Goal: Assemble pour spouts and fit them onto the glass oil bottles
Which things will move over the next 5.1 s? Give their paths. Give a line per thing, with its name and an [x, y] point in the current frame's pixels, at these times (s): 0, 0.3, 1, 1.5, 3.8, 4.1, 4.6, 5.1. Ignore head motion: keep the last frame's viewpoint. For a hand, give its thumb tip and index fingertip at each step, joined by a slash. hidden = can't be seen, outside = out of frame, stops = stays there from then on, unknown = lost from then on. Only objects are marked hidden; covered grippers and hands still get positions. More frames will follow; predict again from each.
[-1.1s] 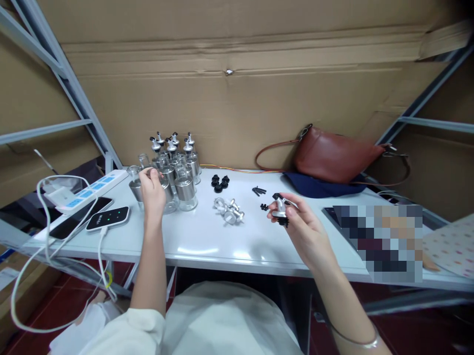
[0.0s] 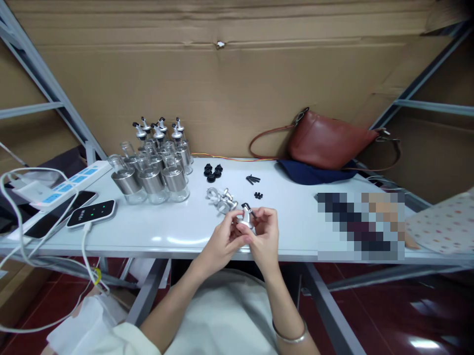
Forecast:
silver metal pour spout: [246, 218] [248, 221] [238, 222] [239, 224] [239, 226] [236, 222] [233, 225] [230, 227]
small black spout cap: [245, 206] [247, 211] [240, 215] hidden [242, 219] [239, 217] [241, 230] [238, 224]
left hand: [250, 233]/[245, 217] [255, 242]/[246, 226] [247, 228]/[243, 230] [249, 233]/[245, 231] [244, 225]/[244, 235] [241, 224]/[240, 223] [239, 224]/[240, 226] [237, 226]/[236, 227]
right hand: [239, 222]/[256, 219] [237, 226]/[257, 224] [242, 219]/[233, 211] [247, 216]/[237, 219] unknown

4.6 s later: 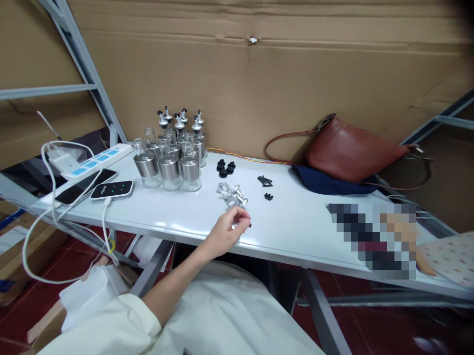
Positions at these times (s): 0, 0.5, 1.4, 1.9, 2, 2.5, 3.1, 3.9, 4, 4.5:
small black spout cap: [250, 225] [249, 218] hidden hidden hidden hidden hidden [279, 201] [280, 196] [274, 195]
left hand: [249, 219]/[249, 222] [247, 221]/[246, 221] [256, 230]/[256, 223] [255, 231]/[246, 211] [257, 232]/[247, 209] [255, 232]/[247, 209] [253, 231]/[248, 232] [252, 226]/[247, 218] stops

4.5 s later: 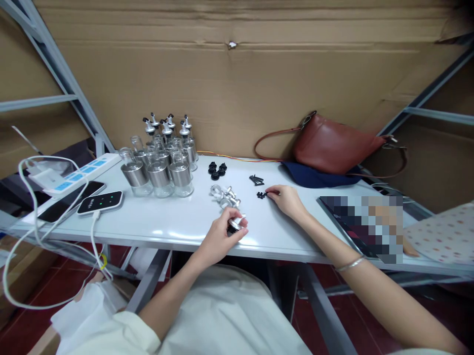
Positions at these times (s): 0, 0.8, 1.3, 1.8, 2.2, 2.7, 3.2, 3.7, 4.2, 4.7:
silver metal pour spout: [239, 221] [241, 219] [249, 222] [252, 218] [250, 220] [248, 214] [245, 208] [244, 216] [243, 216] [231, 211]
black ribbed spout stopper: [231, 229] [232, 227] [241, 222] [245, 214] [243, 214] [243, 213] [253, 213] [256, 218] [255, 218] [241, 217]
left hand: [246, 229]/[240, 221] [250, 233]/[237, 217] [246, 228]/[242, 215] [245, 221]/[249, 211] [244, 217]/[245, 211] [245, 221]/[242, 208] [239, 214]/[246, 205] [245, 219]/[247, 214] [243, 211]/[238, 219] [227, 205]/[229, 209]
right hand: [268, 194]/[263, 194] [246, 215]/[240, 211] [250, 214]/[243, 214] [253, 211]/[246, 209] [251, 213]/[251, 228] [257, 209]/[257, 215] [255, 211]/[253, 217] [255, 211]/[252, 223] [252, 219]/[249, 219] [261, 212]/[254, 213]

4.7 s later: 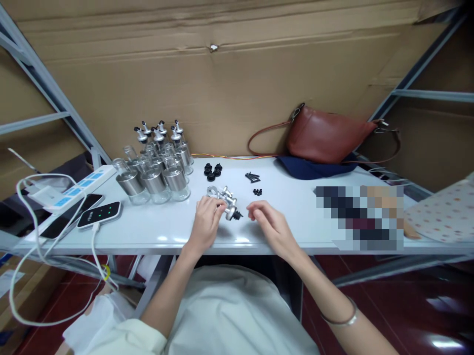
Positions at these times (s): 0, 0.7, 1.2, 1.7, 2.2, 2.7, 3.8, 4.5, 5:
silver metal pour spout: [227, 210] [236, 213] [233, 217] [228, 220] [229, 219] [198, 207] [206, 209] [209, 207] [209, 207]
black ribbed spout stopper: [237, 215] [250, 214] [247, 218] [240, 225] [241, 221] [234, 188] [219, 176] stops
left hand: [221, 204]/[225, 208] [236, 219]/[239, 214] [236, 218]/[233, 219] [229, 212]/[220, 233] [229, 211]/[225, 229] [202, 206]/[208, 206] [210, 211]/[209, 209] [209, 210]/[204, 199] [162, 138]/[163, 136]
right hand: [255, 209]/[249, 210] [245, 216]/[248, 214] [244, 221]/[243, 218] [244, 232]/[234, 232] [248, 231]/[241, 233] [235, 182]/[241, 186] [231, 219]/[237, 192] [230, 222]/[243, 194] [236, 216]/[244, 193]

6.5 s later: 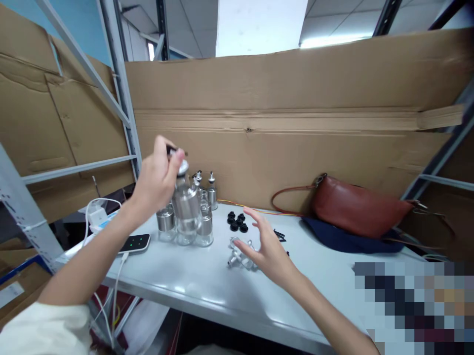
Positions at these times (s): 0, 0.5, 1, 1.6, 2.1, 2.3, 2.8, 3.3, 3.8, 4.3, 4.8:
open glass bottle with steel sleeve: [166, 221] hidden hidden hidden [183, 220] [184, 220] [182, 214] [177, 227] hidden hidden hidden
glass oil bottle with spout: [186, 205] [189, 247] [198, 241] [205, 224] stops
glass oil bottle with spout: [196, 194] [196, 194] [196, 194] [196, 194] [196, 194] [195, 194] [192, 188] [153, 202] [169, 231] [179, 232] [185, 224]
left hand: [181, 150]/[177, 154] [186, 217]/[183, 217] [201, 241]/[192, 210] [206, 227]/[201, 199] [184, 218]/[185, 206] [182, 227]/[190, 222] [183, 236]/[189, 226] [160, 238]/[140, 233] [174, 229]/[158, 215] [181, 232]/[174, 220] [188, 226]/[181, 215]
right hand: [238, 237]/[242, 212] [196, 216]/[195, 192] [199, 211]/[195, 203] [204, 202]/[201, 194] [199, 183]/[201, 172] [193, 188]/[193, 177] [190, 173]/[191, 161] [156, 170]/[156, 150] [162, 214]/[163, 196] [175, 190]/[175, 190] [184, 198]/[187, 196]

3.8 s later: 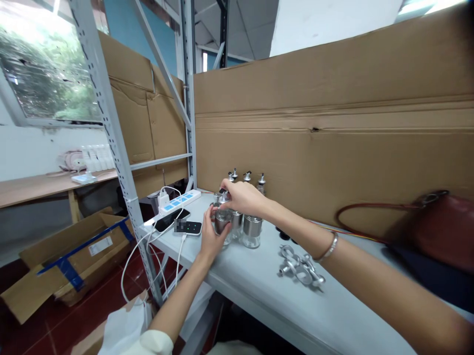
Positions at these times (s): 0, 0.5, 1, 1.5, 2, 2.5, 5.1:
glass oil bottle with spout: [223, 223] [230, 226] [235, 220] stops
glass oil bottle with spout: [231, 190] [231, 190] [231, 190] [231, 190] [231, 187] [231, 191] [219, 213]
left hand: [227, 222]/[215, 207] [233, 226]/[227, 214] [238, 222]/[232, 211] [240, 219]/[234, 204] [218, 215]/[206, 199] [228, 215]/[222, 194] [210, 175]/[220, 178]
right hand: [220, 206]/[221, 190] [231, 186]/[229, 186] [235, 195]/[238, 194] [238, 188]/[241, 188] [230, 179]/[228, 171] [225, 180]/[227, 177] [270, 201]/[269, 197]

